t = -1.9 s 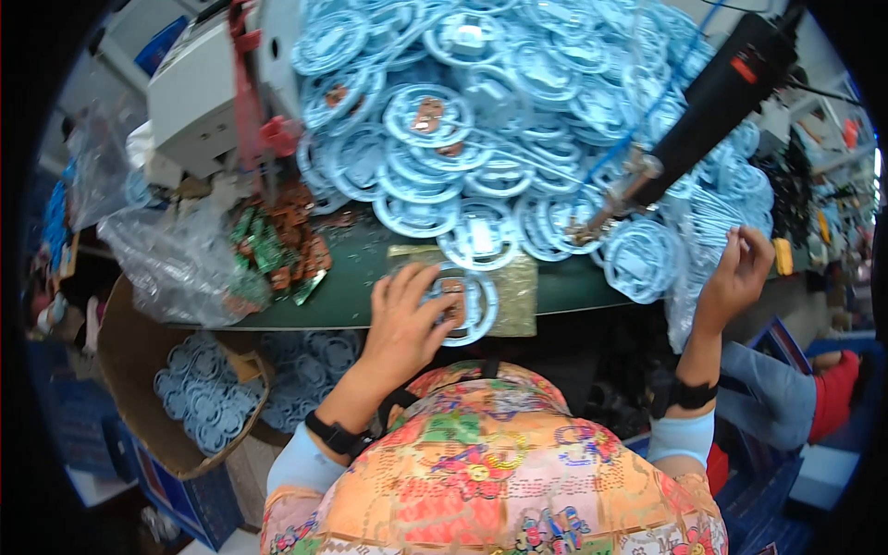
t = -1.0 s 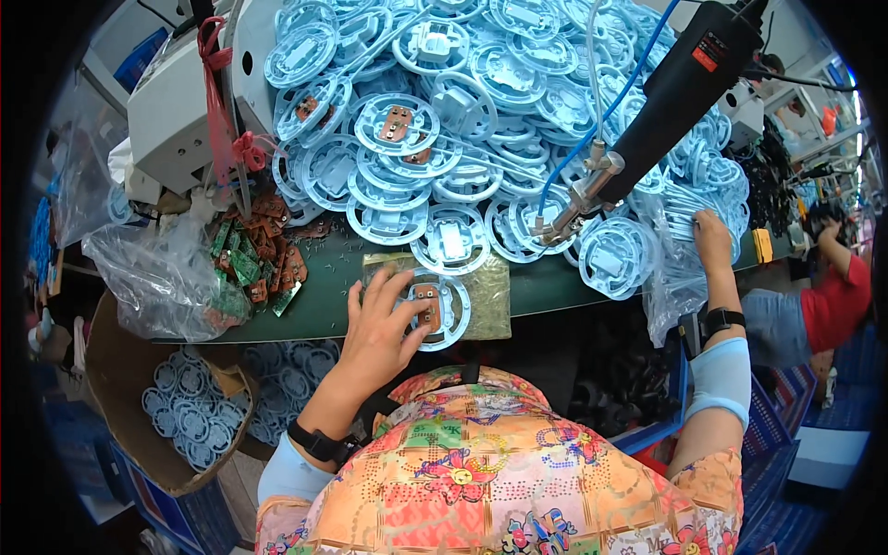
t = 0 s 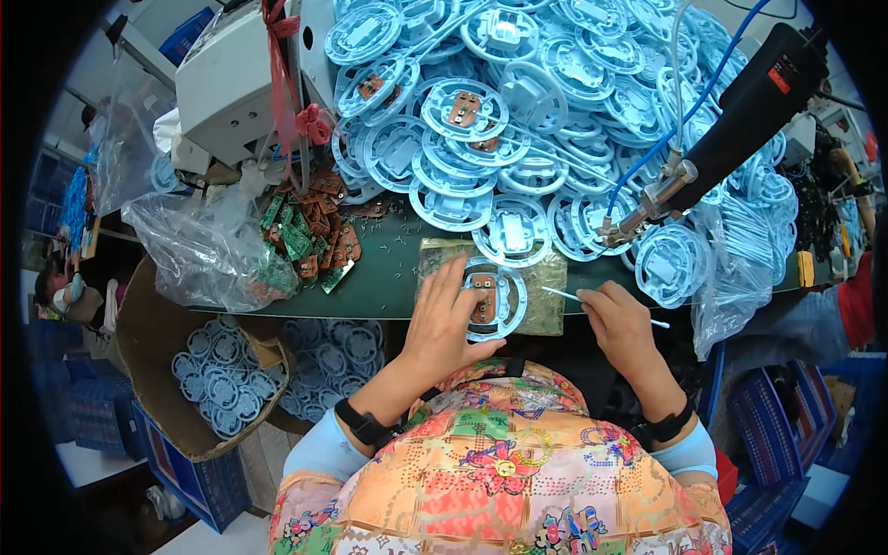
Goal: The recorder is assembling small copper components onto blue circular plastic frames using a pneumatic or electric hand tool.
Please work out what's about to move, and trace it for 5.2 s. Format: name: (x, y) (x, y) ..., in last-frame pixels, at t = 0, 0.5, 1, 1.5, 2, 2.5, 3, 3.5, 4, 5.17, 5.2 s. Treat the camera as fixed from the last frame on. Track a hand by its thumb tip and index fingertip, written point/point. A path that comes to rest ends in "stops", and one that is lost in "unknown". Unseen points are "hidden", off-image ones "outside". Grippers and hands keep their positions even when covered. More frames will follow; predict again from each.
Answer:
thin blue plastic rod: (605, 308) (571, 306) (571, 307) (565, 307) stops
black electric screwdriver: (731, 128) (731, 128) (731, 128) (731, 128) (751, 139) (698, 169) (685, 169) (731, 151) (692, 173) (670, 175) (670, 174)
right hand: (587, 308)/(586, 297) (557, 310)/(557, 302) (548, 313)/(551, 305) (687, 241)/(715, 221) (746, 117)/(727, 69) (648, 170)/(637, 94) (628, 170)/(626, 86) (701, 120)/(703, 65) (649, 150)/(651, 77) (618, 165)/(624, 89) (616, 165)/(623, 89)

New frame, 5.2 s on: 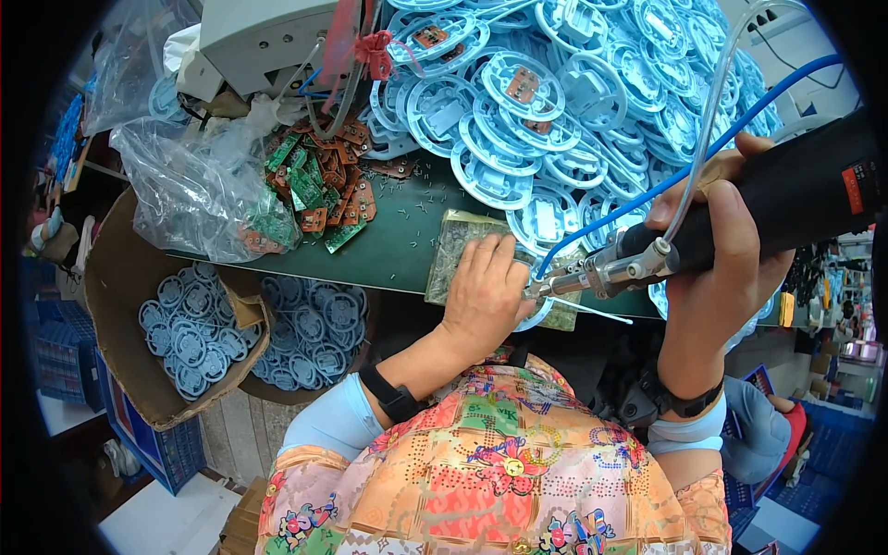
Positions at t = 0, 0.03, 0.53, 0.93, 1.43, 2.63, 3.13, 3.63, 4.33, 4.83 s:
blue circular plastic frame: (518, 291) (517, 291) (518, 291) (517, 289) (518, 286) (514, 276) (514, 278) (521, 270) stops
thin blue plastic rod: (580, 307) (580, 307) (581, 310) (582, 316) (575, 311) (565, 284) (571, 282) stops
black electric screwdriver: (749, 208) (749, 208) (750, 240) (776, 193) (748, 168) (761, 225) (735, 229) (782, 245) (737, 227) (785, 225)
left hand: (525, 300)/(525, 271) (524, 300)/(525, 271) (527, 304)/(521, 271) (515, 302)/(513, 274) (506, 293)/(505, 272) (507, 325)/(513, 274) (504, 325)/(515, 275) (505, 318)/(513, 271) (509, 319)/(512, 271) (516, 320)/(514, 277)
right hand: (723, 189)/(730, 123) (722, 188)/(730, 123) (706, 218)/(725, 155) (775, 169)/(774, 103) (728, 143)/(731, 89) (735, 208)/(742, 132) (692, 222)/(716, 147) (766, 230)/(767, 142) (705, 207)/(726, 146) (794, 193)/(784, 130)

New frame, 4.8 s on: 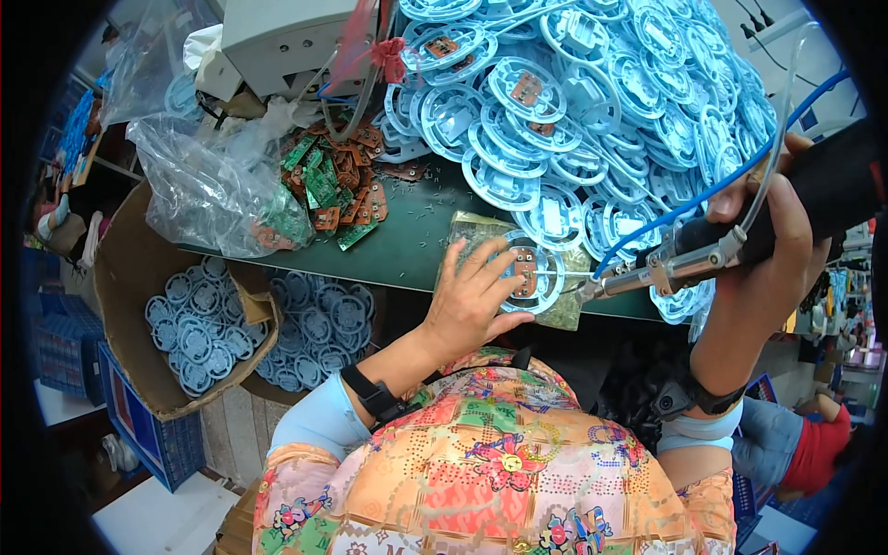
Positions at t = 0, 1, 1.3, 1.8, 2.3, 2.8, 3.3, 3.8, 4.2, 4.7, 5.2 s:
blue circular plastic frame: (527, 273) (528, 275) (528, 275) (526, 275) (526, 275) (526, 280) (516, 279) (512, 276) (514, 277) (456, 285) (374, 199)
copper circuit board: (524, 272) (525, 272) (525, 273) (525, 274) (526, 274) (522, 276) (510, 276) (507, 273) (510, 275) (454, 284) (370, 194)
thin blue plastic rod: (577, 273) (585, 274) (585, 274) (574, 275) (573, 272) (576, 280) (593, 292) (585, 303) (577, 303) (528, 333) (470, 294)
black electric screwdriver: (774, 215) (764, 186) (755, 215) (740, 228) (742, 233) (786, 211) (763, 127) stops
blue circular plastic frame: hidden hidden hidden hidden hidden hidden (715, 283) (686, 285) (699, 284) (648, 285) (610, 290)
left hand: (521, 320)/(519, 277) (539, 271)/(532, 267) (438, 242)/(436, 237) (509, 322)/(519, 273) (511, 323)/(519, 273) (504, 321)/(520, 275) (487, 282)/(487, 245) (482, 274)/(484, 236) (490, 272)/(480, 238) (428, 267)/(435, 246) (332, 163)/(351, 145)
right hand: (779, 181)/(770, 126) (758, 151)/(761, 105) (741, 192)/(749, 136) (715, 205)/(726, 149) (715, 212)/(730, 154) (778, 189)/(785, 140) (804, 199)/(809, 174) (652, 313)/(676, 271) (679, 292)/(698, 273) (649, 285)/(643, 284) (610, 285)/(602, 280)

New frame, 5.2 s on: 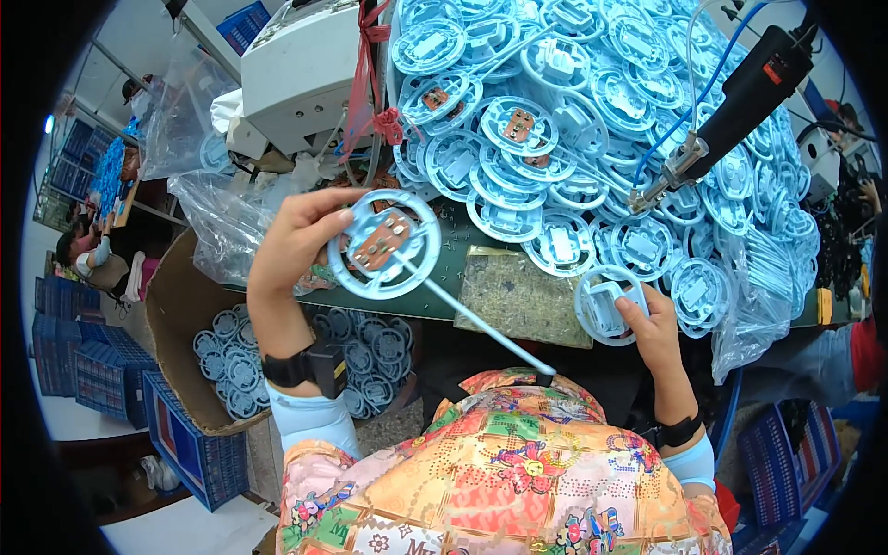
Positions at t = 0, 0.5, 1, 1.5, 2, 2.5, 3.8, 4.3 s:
blue circular plastic frame: (384, 244) (523, 117) stops
copper circuit board: (382, 240) (524, 113) stops
thin blue plastic rod: (476, 321) (574, 173) stops
blue circular plastic frame: (612, 305) (612, 308) (576, 314) (531, 322) (517, 306) (515, 296) (516, 303) (515, 303)
copper circuit board: hidden hidden (383, 275) (476, 294) (486, 302) (485, 304) (508, 302) (511, 302)
left hand: (348, 216)/(364, 198) (387, 202)/(386, 192) (401, 271)/(393, 266) (466, 291)/(463, 288) (480, 303)/(473, 296) (479, 305)/(470, 298) (504, 312)/(510, 300) (507, 309)/(515, 297)
right hand: (618, 300)/(612, 296) (619, 302)/(616, 305) (570, 330)/(583, 312) (544, 359)/(531, 327) (541, 340)/(529, 315) (545, 339)/(541, 312) (540, 344)/(533, 327) (540, 343)/(533, 327)

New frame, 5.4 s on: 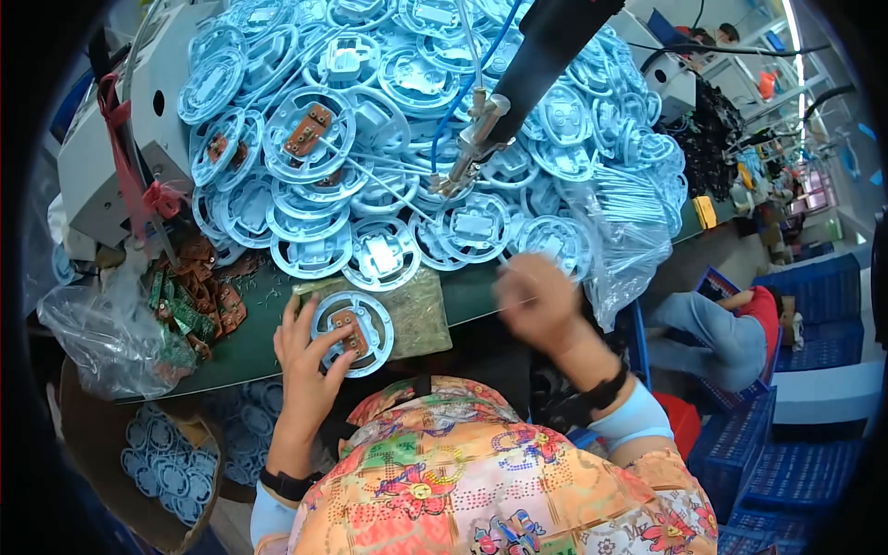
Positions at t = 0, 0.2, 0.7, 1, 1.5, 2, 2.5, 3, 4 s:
blue circular plastic frame: (352, 333) (359, 330) (363, 327) (365, 326) stops
thin blue plastic rod: hidden hidden hidden hidden (468, 303) (439, 310) stops
left hand: (351, 356)/(350, 330) (356, 355)/(352, 330) (369, 368)/(354, 327) (376, 368)/(357, 329) (385, 369)/(355, 328) stops
right hand: (514, 283)/(519, 269) (650, 210)/(648, 198) (638, 201)/(635, 194) (646, 194)/(645, 190) (466, 309)/(456, 300) (442, 313)/(435, 307) (444, 311)/(437, 306) (441, 313)/(434, 306) (535, 81)/(537, 49)

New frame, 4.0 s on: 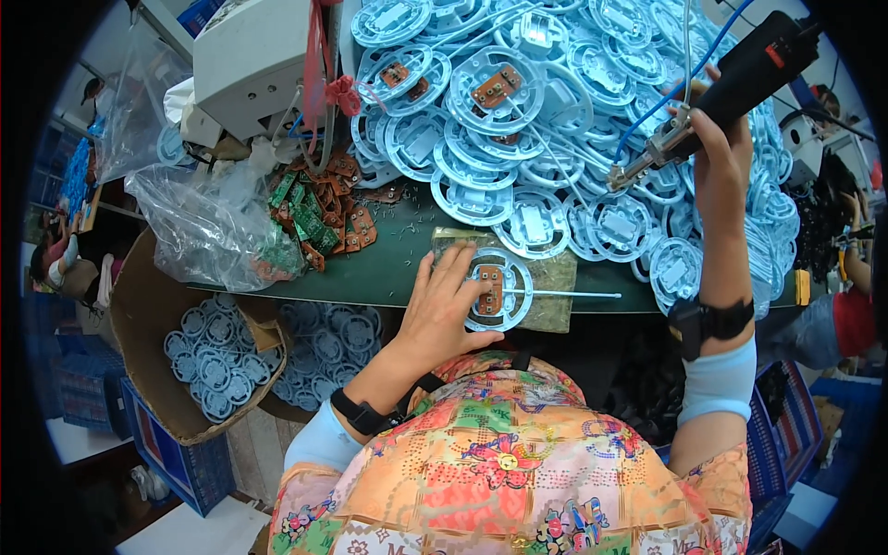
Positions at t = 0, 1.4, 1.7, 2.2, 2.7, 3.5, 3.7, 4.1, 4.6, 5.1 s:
black electric screwdriver: (724, 100) (648, 178) (618, 173) (647, 165) (570, 121) (570, 124) (661, 176) (599, 248) (605, 293) (669, 269)
left hand: (494, 337)/(490, 286) (490, 303)/(488, 289) (490, 304)/(488, 289) (487, 301)/(489, 286) (487, 306)/(493, 287) (486, 306)/(492, 287) (487, 308)/(492, 287) (488, 300)/(495, 278) stops
right hand: (707, 112)/(709, 83) (673, 164)/(675, 83) (645, 166)/(651, 88) (614, 170)/(627, 86) (596, 119)/(610, 50) (558, 136)/(578, 69) (675, 121)/(668, 44) (619, 199)/(636, 104) (605, 236)/(634, 149) (651, 198)/(666, 101)

